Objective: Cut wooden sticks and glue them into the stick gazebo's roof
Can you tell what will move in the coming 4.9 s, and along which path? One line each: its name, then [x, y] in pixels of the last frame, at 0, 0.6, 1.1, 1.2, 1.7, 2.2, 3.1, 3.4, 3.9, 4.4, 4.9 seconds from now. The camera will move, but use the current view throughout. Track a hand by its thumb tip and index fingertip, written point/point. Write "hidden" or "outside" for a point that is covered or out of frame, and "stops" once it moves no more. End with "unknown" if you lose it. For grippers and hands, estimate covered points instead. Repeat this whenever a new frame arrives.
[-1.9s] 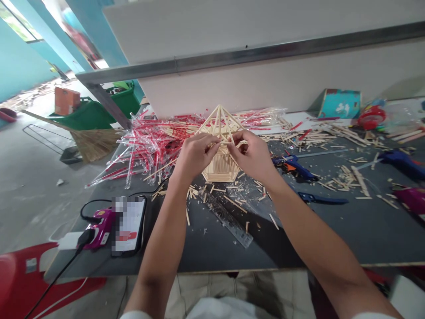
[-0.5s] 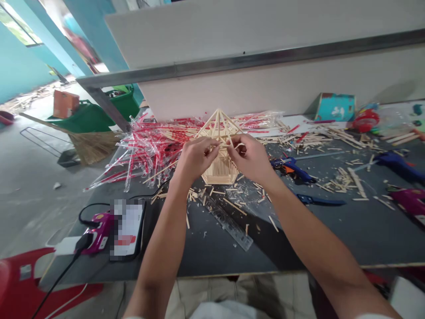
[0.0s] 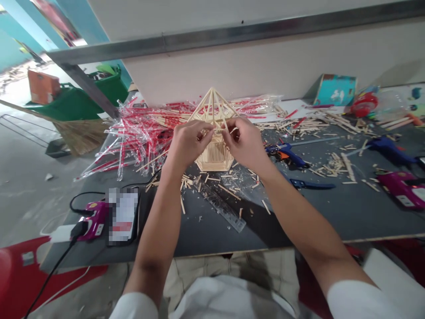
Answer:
short wooden stick: [218, 129] [217, 129] [217, 130] [217, 129] [217, 131] [217, 130] [217, 131] [217, 131] [217, 131] [216, 129] [229, 192]
left hand: [212, 131]/[215, 130] [211, 132]/[215, 131] [212, 131]/[215, 131] [212, 132]/[215, 131] [211, 132]/[214, 131] [211, 131]/[214, 130] [210, 131]/[214, 130] [209, 132]/[214, 130] [209, 132]/[214, 131] [210, 130]/[212, 131] [224, 196]/[226, 195]
right hand: [223, 130]/[224, 131] [224, 130]/[223, 131] [224, 130]/[223, 130] [224, 131]/[223, 131] [227, 143]/[230, 129] [229, 145]/[231, 132] [229, 145]/[229, 132] [228, 144]/[229, 133] [228, 144]/[228, 134] [238, 140]/[240, 126] [237, 198]/[235, 196]

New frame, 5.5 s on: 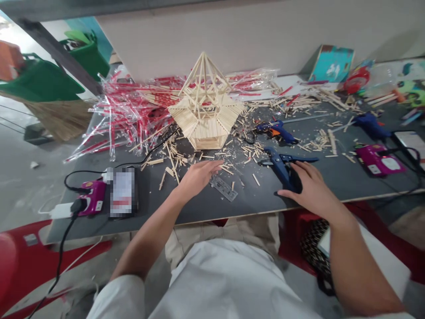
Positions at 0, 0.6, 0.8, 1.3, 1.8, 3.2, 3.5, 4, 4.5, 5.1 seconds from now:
short wooden stick: [221, 163] [220, 163] [218, 162] [220, 163] [220, 163] [216, 163] [216, 161] [216, 157] [236, 144] [210, 111]
blue-handled cutters: [284, 167] [286, 166] [282, 164] [241, 177] [232, 177] [227, 174] [239, 165] [289, 166] [308, 172] [308, 172]
left hand: [210, 170]/[224, 163] [206, 173]/[222, 164] [205, 174]/[219, 164] [205, 173]/[221, 164] [206, 169]/[218, 165] [206, 168]/[214, 163] [201, 171]/[214, 161] [211, 158]/[217, 157] [218, 147]/[234, 144] [202, 113]/[207, 115]
right hand: [279, 186]/[290, 163] [285, 179]/[293, 154] [285, 172]/[291, 159] [238, 190]/[238, 191] [228, 187]/[227, 190] [225, 182]/[227, 189] [239, 176]/[241, 185] [287, 173]/[305, 173] [251, 151]/[246, 145] [215, 104]/[212, 111]

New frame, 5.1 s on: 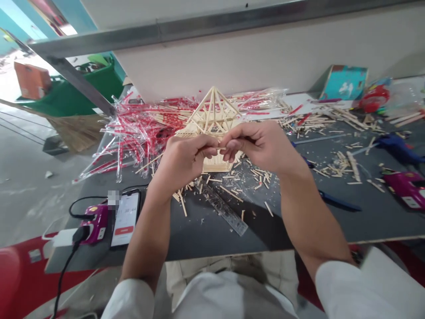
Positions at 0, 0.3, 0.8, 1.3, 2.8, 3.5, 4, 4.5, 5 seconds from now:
short wooden stick: [220, 148] [219, 146] [220, 144] [220, 141] [217, 131] [219, 131] [219, 131] [218, 131] [224, 134]
left hand: [211, 148]/[217, 150] [211, 146]/[216, 148] [210, 146]/[217, 149] [213, 144]/[217, 145] [211, 134]/[214, 131] [211, 134]/[217, 133] [212, 133]/[216, 131] [215, 135]/[217, 129] [219, 136]/[220, 135]
right hand: [226, 145]/[222, 149] [226, 144]/[220, 145] [226, 142]/[222, 144] [224, 139]/[223, 140] [225, 130]/[218, 129] [223, 135]/[225, 119] [218, 131]/[225, 113] [218, 132]/[226, 114] [270, 127]/[273, 118]

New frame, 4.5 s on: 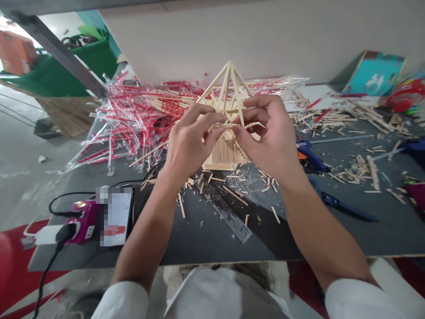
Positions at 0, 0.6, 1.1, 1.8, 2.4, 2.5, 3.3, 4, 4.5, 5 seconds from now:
short wooden stick: [230, 125] [238, 129] [234, 190] [216, 180] [215, 181] [215, 180] [215, 181] [218, 182] [219, 183] [221, 185]
blue glue gun with orange trigger: [309, 156] [309, 156] [302, 152] [310, 151] [314, 149] [310, 151] [280, 167] [268, 169] [270, 169] [279, 166]
left hand: [225, 129]/[228, 121] [232, 131]/[232, 130] [240, 199]/[235, 196] [216, 179]/[214, 183] [215, 178]/[214, 183] [215, 178]/[214, 182] [213, 179]/[215, 181] [216, 180]/[217, 182] [217, 180]/[219, 183] [224, 189]/[224, 192]
right hand: [231, 126]/[242, 103] [295, 123]/[300, 111] [292, 162]/[313, 154] [298, 161]/[309, 152] [299, 158]/[307, 156] unknown

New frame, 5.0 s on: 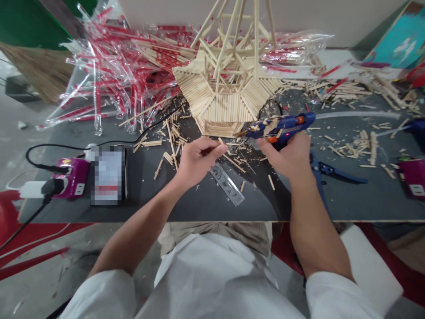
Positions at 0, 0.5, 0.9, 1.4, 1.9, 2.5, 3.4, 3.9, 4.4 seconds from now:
short wooden stick: [222, 143] [224, 149] [224, 151] [225, 153] [228, 152] [223, 147] [224, 165] [236, 124] [236, 42]
blue glue gun with orange trigger: [286, 127] [280, 132] [281, 132] [279, 132] [297, 125] [312, 125] [319, 131] stops
left hand: [225, 147]/[225, 152] [224, 153]/[226, 155] [222, 154]/[226, 154] [222, 156]/[229, 156] [227, 155]/[231, 156] [225, 148]/[223, 152] [227, 170]/[218, 168] [217, 153]/[207, 156] [198, 45]/[210, 33]
right hand: [258, 142]/[269, 147] [262, 147]/[273, 151] [264, 148]/[279, 151] [264, 148]/[278, 152] [272, 140]/[282, 141] [305, 132]/[318, 130] [222, 168]/[223, 162] [244, 127]/[241, 128] [257, 43]/[246, 48]

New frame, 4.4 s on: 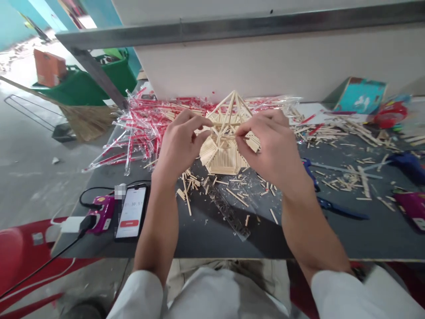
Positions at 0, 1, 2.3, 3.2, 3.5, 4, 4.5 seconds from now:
short wooden stick: [229, 136] [226, 131] [228, 135] [228, 134] [236, 135] stops
left hand: [207, 133]/[214, 127] [220, 133]/[217, 132] [232, 139]/[230, 134] [229, 138]/[229, 134] [234, 137]/[232, 132] stops
right hand: [241, 136]/[235, 139] [234, 134]/[231, 136] [233, 136]/[230, 134] [234, 137]/[226, 134] [243, 143]/[240, 130] [246, 136]/[240, 134] [249, 147]/[248, 149]

